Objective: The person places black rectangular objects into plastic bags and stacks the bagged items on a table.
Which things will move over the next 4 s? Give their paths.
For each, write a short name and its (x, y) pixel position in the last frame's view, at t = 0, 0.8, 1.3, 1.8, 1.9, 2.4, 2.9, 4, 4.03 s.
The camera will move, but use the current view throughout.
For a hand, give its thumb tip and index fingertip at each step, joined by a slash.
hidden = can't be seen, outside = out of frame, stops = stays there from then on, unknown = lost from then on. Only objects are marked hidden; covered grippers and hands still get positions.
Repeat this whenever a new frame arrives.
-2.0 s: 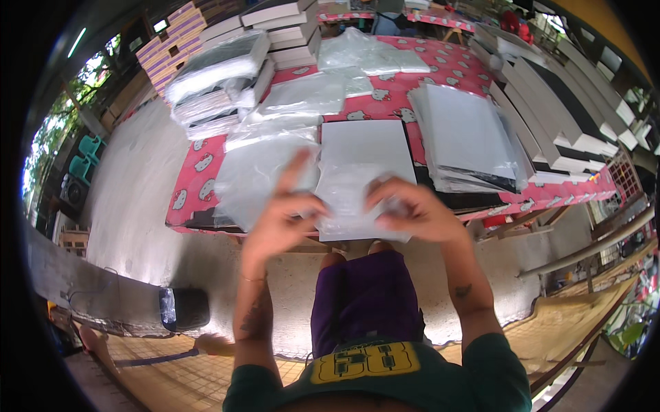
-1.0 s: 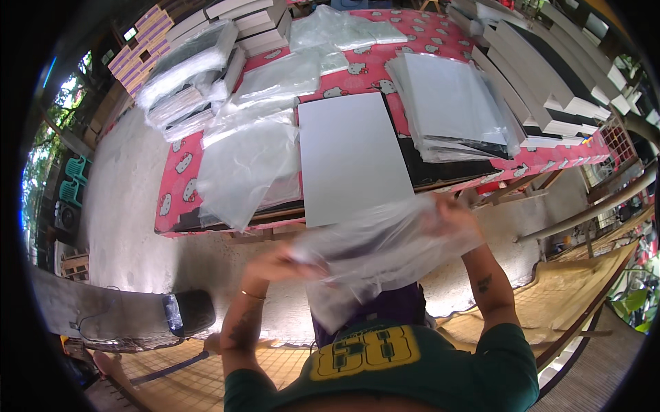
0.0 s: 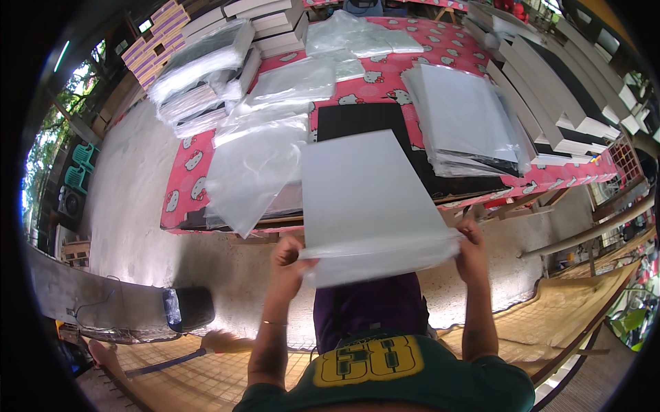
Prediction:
black and white board: (367, 201) (338, 105) (375, 49) (470, 108) (475, 112) (468, 117) stops
clear plastic bag: (379, 257) (339, 110) (372, 53) (470, 110) (475, 113) (469, 119) stops
clear plastic bag: (251, 177) (251, 177) (251, 177) (251, 177) (240, 182) (233, 213) (248, 205) (344, 191) (349, 188)
clear plastic bag: hidden hidden hidden hidden hidden hidden hidden (224, 131) (244, 145)
left hand: (309, 258)/(309, 236) (284, 184)/(289, 181) (332, 110)/(329, 105) (296, 184)/(291, 179) (276, 188)/(269, 184) (248, 148)/(252, 157) (207, 165)/(209, 167) (234, 168)/(231, 161) (246, 165)/(241, 157)
right hand: (456, 241)/(455, 227) (411, 168)/(407, 162) (449, 140)/(439, 133) (497, 132)/(501, 134) (512, 137)/(504, 142) (296, 200)/(289, 216) (312, 190)/(293, 200) (377, 168)/(379, 150) (383, 170)/(384, 152)

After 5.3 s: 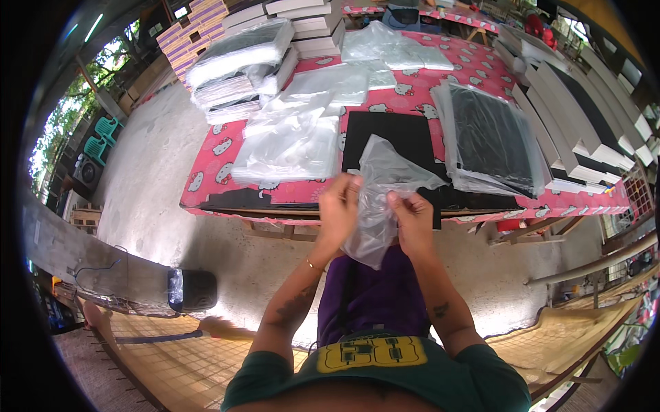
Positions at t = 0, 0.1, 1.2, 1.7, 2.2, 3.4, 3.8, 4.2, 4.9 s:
black and white board: (392, 144) (392, 144) (392, 144) (392, 144) (392, 144) (392, 144) (392, 164) (390, 176) (395, 108)
clear plastic bag: (382, 196) (379, 202) (381, 191) (435, 238) (403, 231) (394, 249) (385, 241) (391, 246) (393, 104)
left hand: (357, 178)/(355, 181) (345, 176)/(342, 177) (341, 201)/(337, 184) (339, 238)/(344, 231) (303, 186)/(323, 185) (327, 240)/(333, 240) (333, 239)/(332, 221) (329, 243)/(332, 232) (326, 170)/(331, 168)
right hand: (392, 196)/(388, 194) (400, 196)/(396, 194) (376, 235)/(387, 226) (440, 226)/(430, 225) (450, 267)/(428, 259) (466, 274)/(449, 261) (435, 245)/(441, 226) (450, 245)/(455, 237) (445, 169)/(438, 163)

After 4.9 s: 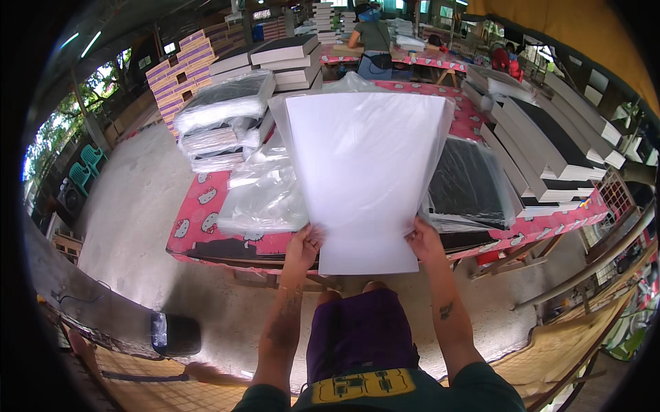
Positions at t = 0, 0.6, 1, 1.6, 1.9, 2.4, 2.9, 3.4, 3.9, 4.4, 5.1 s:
black and white board: (366, 165) (411, 133) (468, 176) (449, 186) stops
clear plastic bag: (364, 163) (419, 140) (468, 178) (449, 187) stops
clear plastic bag: (260, 183) (260, 183) (260, 183) (258, 201) (324, 240) (372, 219) (370, 241) (393, 233) (361, 247) (354, 252) (373, 289)
clear plastic bag: hidden hidden hidden hidden hidden (275, 181) (258, 206) (274, 202) stops
left hand: (306, 223)/(310, 220) (370, 172)/(371, 180) (318, 216)/(319, 210) (270, 220)/(267, 217) (241, 209)/(239, 211) (290, 212)/(284, 201) (217, 205)/(224, 204) (328, 213)/(325, 210) (332, 229)/(330, 227) (342, 253)/(328, 244) (319, 285)/(327, 286)
right hand: (416, 214)/(409, 209) (464, 192)/(461, 184) (495, 197)/(500, 204) (314, 249)/(301, 254) (367, 218)/(360, 222) (399, 221)/(393, 209) (441, 216)/(427, 213) (396, 223)/(395, 208) (386, 239)/(382, 216) (383, 264)/(386, 255) (431, 273)/(418, 265)

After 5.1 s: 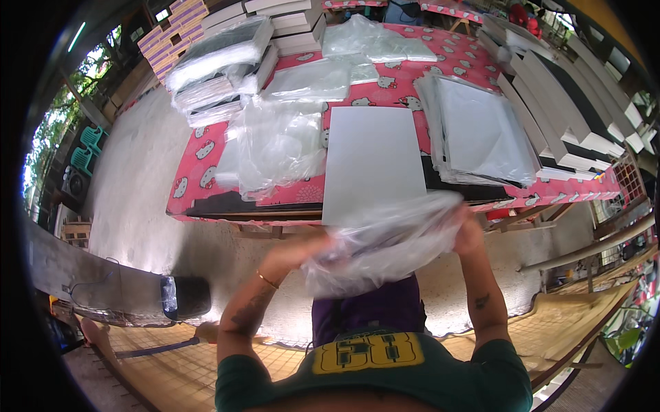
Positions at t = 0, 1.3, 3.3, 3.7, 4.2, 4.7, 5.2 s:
black and white board: (373, 163) (371, 166) (483, 129) stops
clear plastic bag: (384, 245) (367, 178) (483, 126) stops
clear plastic bag: (274, 146) (274, 146) (329, 162) (356, 177) (362, 199) (361, 178) (377, 238)
left hand: (324, 239)/(333, 239) (228, 179)/(246, 149) (337, 171)/(331, 173) (344, 180)/(340, 180) (313, 212)/(318, 203) (311, 187)/(290, 187) (327, 216)/(340, 216)
right hand: (447, 229)/(433, 219) (513, 188)/(491, 146) (366, 174)/(351, 174) (371, 180)/(368, 181) (418, 189)/(412, 174) (448, 208)/(455, 203) (445, 231)/(433, 232)

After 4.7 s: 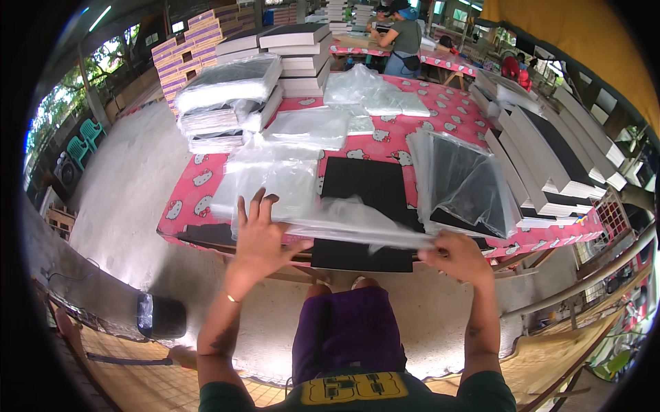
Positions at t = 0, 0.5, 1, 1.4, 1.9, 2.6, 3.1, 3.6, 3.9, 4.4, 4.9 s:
black and white board: (364, 206) (364, 206) (364, 206) (367, 212) (357, 218) (371, 156) (364, 160) (442, 153) (475, 173) (472, 183) (472, 183)
clear plastic bag: (353, 227) (361, 282) (349, 293) (363, 277) (352, 280) (373, 154) (364, 164) (443, 156) (476, 175) (472, 185) (472, 185)
clear plastic bag: (268, 185) (268, 185) (268, 185) (268, 185) (268, 185) (268, 185) (268, 185) (268, 185) (268, 185) (263, 187) (335, 264)
left hand: (306, 231)/(286, 228) (317, 259)/(329, 259) (292, 290)/(310, 284) (311, 273)/(310, 256) (299, 269)/(294, 253) (285, 171)/(290, 155) (304, 211)/(306, 217) (402, 229)/(406, 237) (306, 218)/(303, 206) (255, 221)/(251, 217) (325, 231)/(317, 236)
right hand: (430, 257)/(437, 252) (426, 278)/(415, 278) (419, 301)/(411, 301) (412, 280)/(416, 261) (403, 288)/(403, 272) (457, 172)/(447, 159) (409, 216)/(408, 213) (474, 202)/(482, 202) (496, 217)/(501, 220) (469, 231)/(471, 225) (347, 262)/(340, 249)

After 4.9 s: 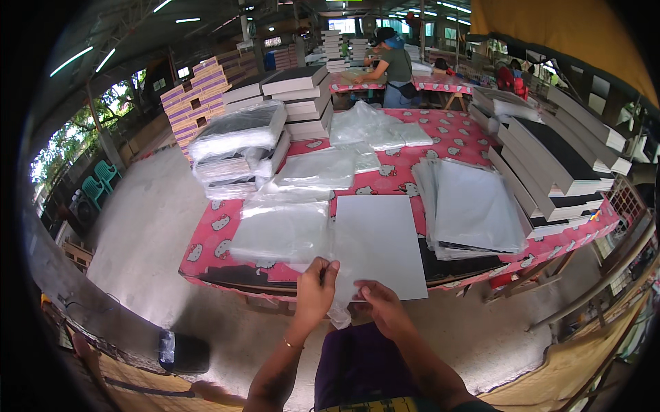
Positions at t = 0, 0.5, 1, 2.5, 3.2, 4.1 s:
clear plastic bag: (335, 288) (509, 322) (462, 313) (356, 298) (354, 294) (393, 305)
left hand: (339, 266)/(333, 271) (396, 343)/(379, 299) (404, 365)/(324, 318) (333, 334)/(351, 329) (304, 319)/(301, 314) (323, 332)/(341, 325)
right hand: (363, 294)/(356, 282) (440, 335)/(448, 292) (424, 333)/(432, 299) (414, 295)/(407, 268) (442, 299)/(444, 294) (468, 299)/(449, 297)

